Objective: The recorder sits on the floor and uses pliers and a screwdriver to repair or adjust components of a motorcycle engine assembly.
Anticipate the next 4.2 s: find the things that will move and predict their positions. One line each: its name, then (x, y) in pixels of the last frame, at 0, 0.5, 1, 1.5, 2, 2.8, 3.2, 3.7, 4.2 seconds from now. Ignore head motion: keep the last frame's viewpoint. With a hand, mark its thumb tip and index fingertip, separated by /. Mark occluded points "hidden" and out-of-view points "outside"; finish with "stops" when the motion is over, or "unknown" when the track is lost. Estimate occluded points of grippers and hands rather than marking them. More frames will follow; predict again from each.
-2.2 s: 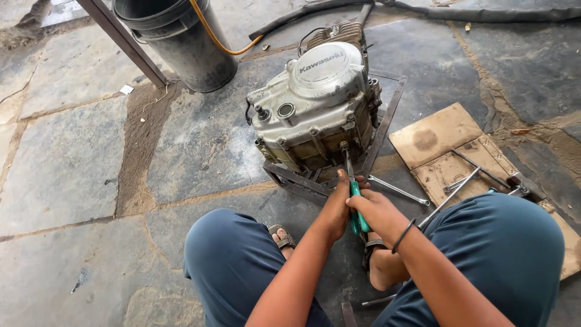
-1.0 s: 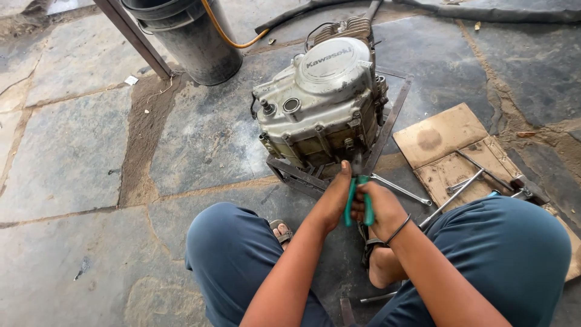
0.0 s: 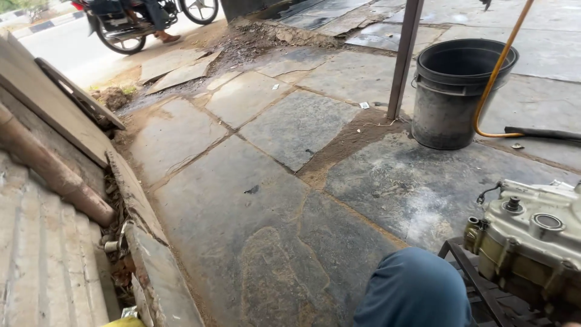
left hand: outside/(580, 320) (568, 277)/(566, 290) outside outside outside outside outside stops
right hand: (558, 297)/(547, 297) (580, 302)/(568, 296) outside outside outside outside outside outside outside

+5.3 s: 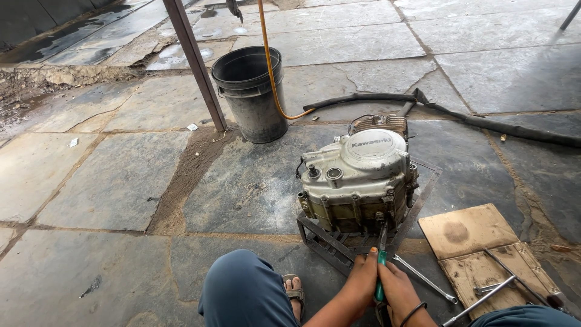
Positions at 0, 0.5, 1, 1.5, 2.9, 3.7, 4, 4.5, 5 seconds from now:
green-handled long-nose pliers: (382, 258) (375, 267) (387, 267) (396, 263) (394, 258) (394, 255) (393, 254) (384, 252) (391, 254)
left hand: (371, 248)/(373, 263) (365, 265)/(374, 273) (370, 260)/(388, 274) (371, 261)/(385, 266) (379, 263)/(408, 275) (380, 258)/(407, 273) (379, 256)/(403, 270) (384, 257)/(386, 257) (373, 246)/(362, 244)
right hand: (380, 261)/(371, 264) (374, 272)/(368, 277) (382, 272)/(374, 274) (385, 268)/(380, 267) (393, 281)/(383, 269) (391, 273)/(383, 257) (391, 272)/(381, 256) (390, 266)/(380, 261) (399, 266)/(385, 265)

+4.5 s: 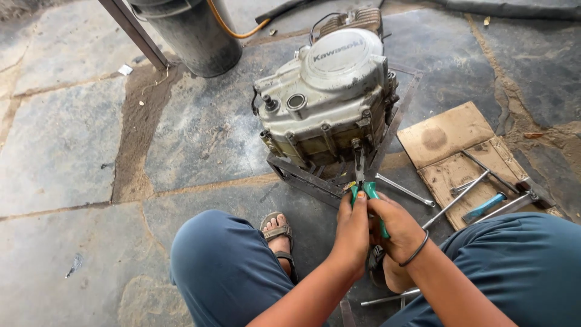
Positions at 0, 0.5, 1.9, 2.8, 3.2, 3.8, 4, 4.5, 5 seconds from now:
green-handled long-nose pliers: (360, 187) (367, 188) (364, 204) (365, 203) (378, 192) (377, 189) (379, 190) (373, 186) (371, 182)
left hand: (359, 194)/(363, 191) (348, 183)/(337, 182) (378, 190)/(380, 199) (373, 189)/(366, 195) (358, 182)/(367, 190) (371, 191)/(370, 194) (372, 195)/(367, 191) (368, 190)/(372, 194) (366, 189)/(372, 193)
right hand: (368, 200)/(358, 196) (377, 199)/(362, 200) (372, 198)/(367, 209) (363, 208)/(358, 209) (375, 203)/(367, 200) (379, 200)/(370, 205) (383, 200)/(370, 202) (385, 196)/(371, 198) (378, 194)/(366, 196)

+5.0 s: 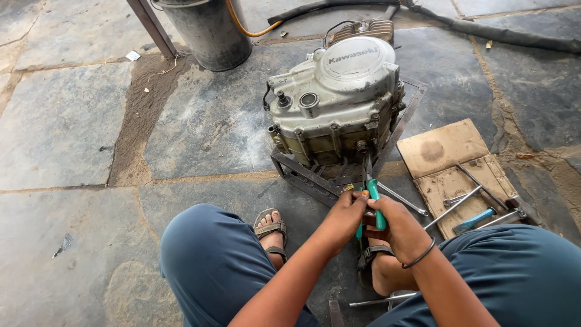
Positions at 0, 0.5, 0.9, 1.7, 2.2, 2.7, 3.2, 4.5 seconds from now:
left hand: (365, 192)/(370, 198) (364, 188)/(369, 200) (363, 187)/(370, 199) (357, 185)/(365, 198) (361, 183)/(368, 195) (361, 185)/(363, 190) (360, 182)/(366, 191) (359, 196)/(353, 191)
right hand: (376, 199)/(364, 200) (374, 202)/(362, 204) (375, 200)/(364, 204) (366, 214)/(356, 207) (368, 210)/(359, 198) (366, 211)/(357, 198) (370, 207)/(361, 204) (383, 207)/(373, 213)

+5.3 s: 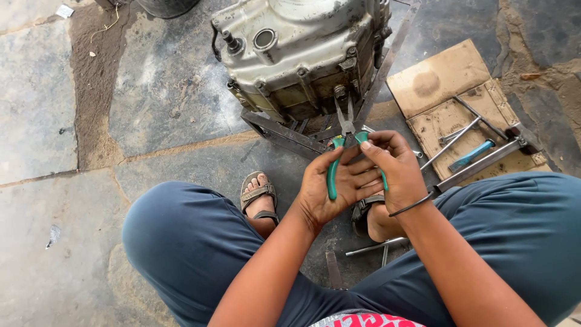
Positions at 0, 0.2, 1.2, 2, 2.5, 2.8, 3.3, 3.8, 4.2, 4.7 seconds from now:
green-handled long-nose pliers: (350, 139) (345, 140) (338, 144) (344, 146) (337, 143) (339, 141) (339, 142) (335, 141) stops
left hand: (338, 145)/(368, 145) (339, 148)/(369, 142) (337, 137)/(360, 144) (349, 158)/(355, 155) (340, 153)/(348, 151) (341, 148)/(351, 151) (343, 151)/(346, 153) (341, 150)/(342, 158) (342, 132)/(344, 153) (334, 125)/(348, 152)
right hand: (367, 146)/(368, 140) (365, 144)/(368, 135) (338, 168)/(345, 162) (352, 169)/(355, 151) (352, 164)/(351, 150) (352, 160)/(346, 151) (351, 160)/(342, 153) (351, 160)/(343, 154) (344, 157)/(336, 150) (308, 184)/(340, 144)

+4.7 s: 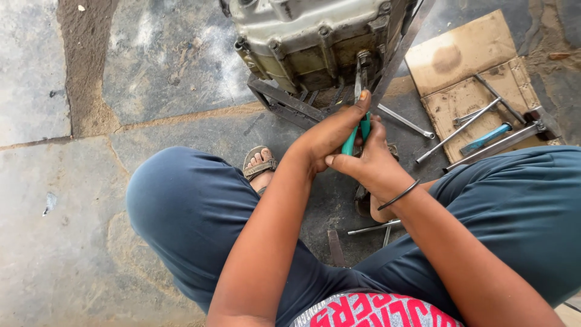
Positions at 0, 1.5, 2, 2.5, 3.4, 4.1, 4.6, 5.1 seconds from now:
green-handled long-nose pliers: (360, 112) (374, 113) (373, 109) (361, 116) (370, 108) (361, 108) (389, 110) (388, 105)
left hand: (366, 93)/(375, 126) (374, 125)/(372, 106) (372, 122)/(377, 101) (361, 123)/(357, 105) (349, 107)/(369, 103) (380, 140)/(368, 139) (381, 128)/(400, 147) (388, 127)/(402, 145)
right hand: (330, 158)/(364, 117) (375, 146)/(366, 128) (374, 139)/(371, 123) (364, 149)/(354, 130) (371, 128)/(367, 133) (368, 117)/(362, 117) (388, 125)/(377, 118) (385, 124)/(376, 115)

